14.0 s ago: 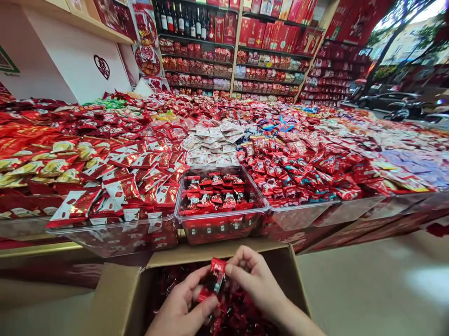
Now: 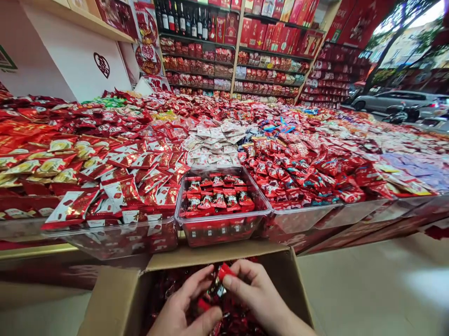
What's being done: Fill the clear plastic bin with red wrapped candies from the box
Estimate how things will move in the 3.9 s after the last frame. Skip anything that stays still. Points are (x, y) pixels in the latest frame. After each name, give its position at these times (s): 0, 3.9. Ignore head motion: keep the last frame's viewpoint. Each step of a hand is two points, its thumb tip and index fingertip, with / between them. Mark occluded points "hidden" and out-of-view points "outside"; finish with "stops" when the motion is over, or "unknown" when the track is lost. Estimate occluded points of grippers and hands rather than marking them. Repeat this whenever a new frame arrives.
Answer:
right hand: (224, 281)/(230, 293) (221, 306)/(233, 315)

